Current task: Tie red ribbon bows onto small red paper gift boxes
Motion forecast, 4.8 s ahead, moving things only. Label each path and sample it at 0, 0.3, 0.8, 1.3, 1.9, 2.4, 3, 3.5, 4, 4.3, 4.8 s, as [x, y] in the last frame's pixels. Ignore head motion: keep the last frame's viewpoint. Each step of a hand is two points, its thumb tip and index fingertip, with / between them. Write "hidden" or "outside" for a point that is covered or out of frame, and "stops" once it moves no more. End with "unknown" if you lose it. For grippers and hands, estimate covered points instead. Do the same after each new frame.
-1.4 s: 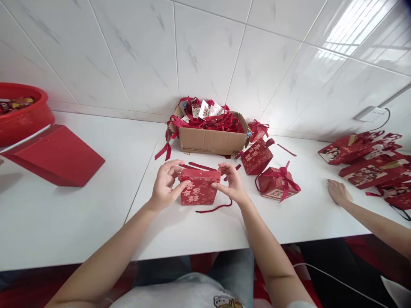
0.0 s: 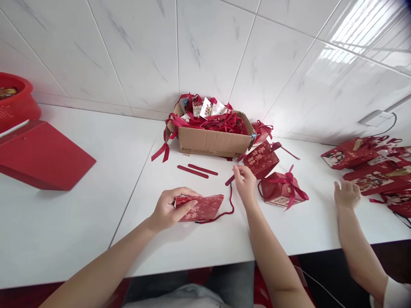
red floral gift box with Chinese characters: [200, 208] [200, 207] [194, 194] [204, 192] [206, 189] stops
short red ribbon strap: hidden [242, 158] [246, 149] [239, 143] [227, 145] [227, 147] stops
left hand: [195, 202]/[198, 199] [194, 200]/[197, 198] [193, 177]/[190, 176] [223, 154]/[215, 149] [223, 153]/[215, 154] [221, 155]/[213, 155] [221, 157]/[213, 154] [220, 156]/[212, 154] stops
right hand: [237, 168]/[232, 172] [245, 159]/[248, 154] [244, 153]/[249, 141] [233, 150]/[241, 148] [224, 154]/[228, 139] [225, 154]/[227, 140] [234, 144]/[224, 140] [230, 150]/[219, 151] [225, 154]/[222, 151] stops

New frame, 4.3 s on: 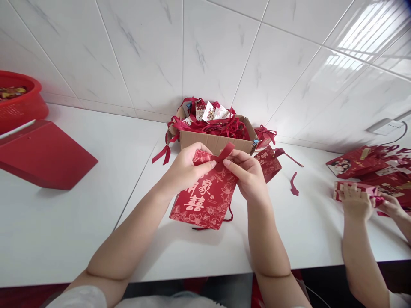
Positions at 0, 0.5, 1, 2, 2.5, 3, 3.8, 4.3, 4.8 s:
red floral gift box with Chinese characters: [205, 192] [206, 192] [206, 193] [222, 172] [226, 178] [227, 174] [213, 196] [161, 174] [111, 153]
short red ribbon strap: [225, 154] [225, 154] [224, 154] [260, 267] [262, 274] [265, 264] [228, 154] [160, 129] [68, 95]
right hand: [225, 161]/[223, 155] [225, 161]/[223, 155] [226, 161]/[224, 154] [270, 240]/[261, 268] [283, 263]/[270, 278] [265, 233]/[263, 250] [229, 163]/[239, 159] [221, 155]/[219, 155] [192, 165]/[187, 162]

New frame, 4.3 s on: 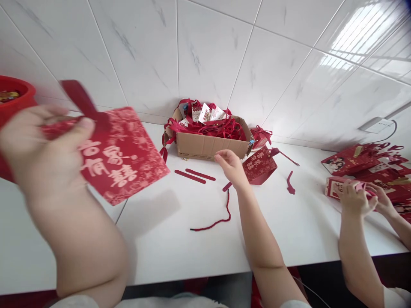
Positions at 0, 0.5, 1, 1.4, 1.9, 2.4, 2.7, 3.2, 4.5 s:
red floral gift box with Chinese characters: [158, 177] [107, 157] [154, 167] [187, 193] [191, 195] [198, 182] [212, 173] [202, 192] [202, 196]
short red ribbon strap: [155, 132] [63, 100] [149, 118] [206, 147] [213, 151] [227, 165] [239, 190] [229, 165] [225, 156]
small gold fastener pin: hidden hidden [202, 154] [211, 173] [207, 169] [214, 177] [215, 180] [218, 184] [214, 178]
right hand: [217, 156]/[216, 156] [189, 167]/[185, 164] [204, 154]/[207, 153] [210, 182]/[211, 175] [210, 176]/[209, 173] [219, 181]/[218, 178] [233, 187]/[232, 195] [222, 186]/[222, 183] [221, 181]/[215, 181]

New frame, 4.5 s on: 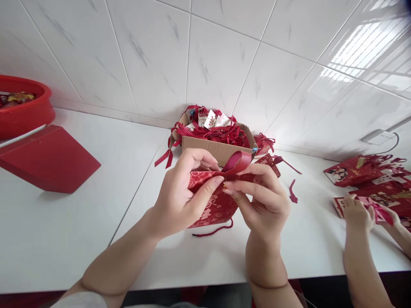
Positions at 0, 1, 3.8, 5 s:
red floral gift box with Chinese characters: [213, 201] [213, 200] [200, 201] [217, 165]
short red ribbon strap: [236, 163] [235, 163] [229, 209] [224, 173]
left hand: [217, 178]/[217, 167] [219, 179]/[216, 166] [216, 198]/[228, 200] [208, 166]/[216, 160]
right hand: [230, 187]/[226, 187] [228, 188]/[228, 185] [231, 207]/[220, 212] [226, 168]/[216, 165]

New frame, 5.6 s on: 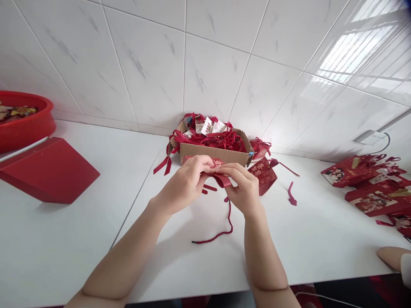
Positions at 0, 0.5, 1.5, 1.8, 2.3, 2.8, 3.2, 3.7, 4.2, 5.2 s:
red floral gift box with Chinese characters: [212, 166] [212, 171] [212, 186] [208, 190] [205, 188] [208, 190] [209, 190] [210, 189] [208, 187] [213, 189]
short red ribbon strap: [222, 180] [224, 182] [224, 179] [222, 175] [225, 159] [225, 155] [225, 156] [224, 161] [223, 158] [221, 153]
left hand: [205, 173]/[213, 168] [205, 177]/[218, 172] [210, 175]/[217, 178] [212, 176]/[214, 178] [216, 165]/[209, 168] [216, 161]/[210, 166] [217, 162]/[211, 166] [217, 165]/[211, 168] [215, 163]/[209, 166] [214, 158]/[214, 161]
right hand: [224, 175]/[214, 173] [227, 181]/[219, 177] [228, 178]/[220, 177] [224, 176]/[219, 176] [219, 168]/[222, 165] [219, 165]/[221, 164] [219, 166]/[221, 164] [219, 168]/[220, 163] [216, 166]/[218, 164] [232, 169]/[222, 165]

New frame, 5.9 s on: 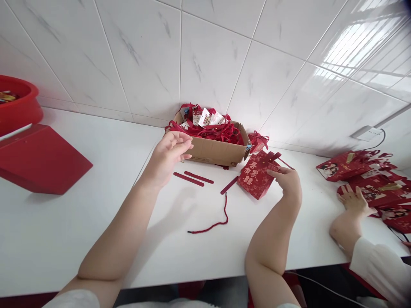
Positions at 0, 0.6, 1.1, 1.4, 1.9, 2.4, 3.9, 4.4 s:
red floral gift box with Chinese characters: [258, 175] [269, 166] stops
plain red gift box with window: [44, 159] [44, 159] [44, 159] [43, 157] [182, 157] [204, 176] [205, 188] [211, 178]
short red ribbon strap: [272, 157] [287, 150] stops
left hand: [192, 142]/[190, 141] [114, 126]/[80, 110] [61, 152]/outside [54, 148]/[12, 143] [175, 147]/[163, 136] [196, 142]/[201, 141] [197, 154]/[199, 155] [203, 150]/[201, 149]

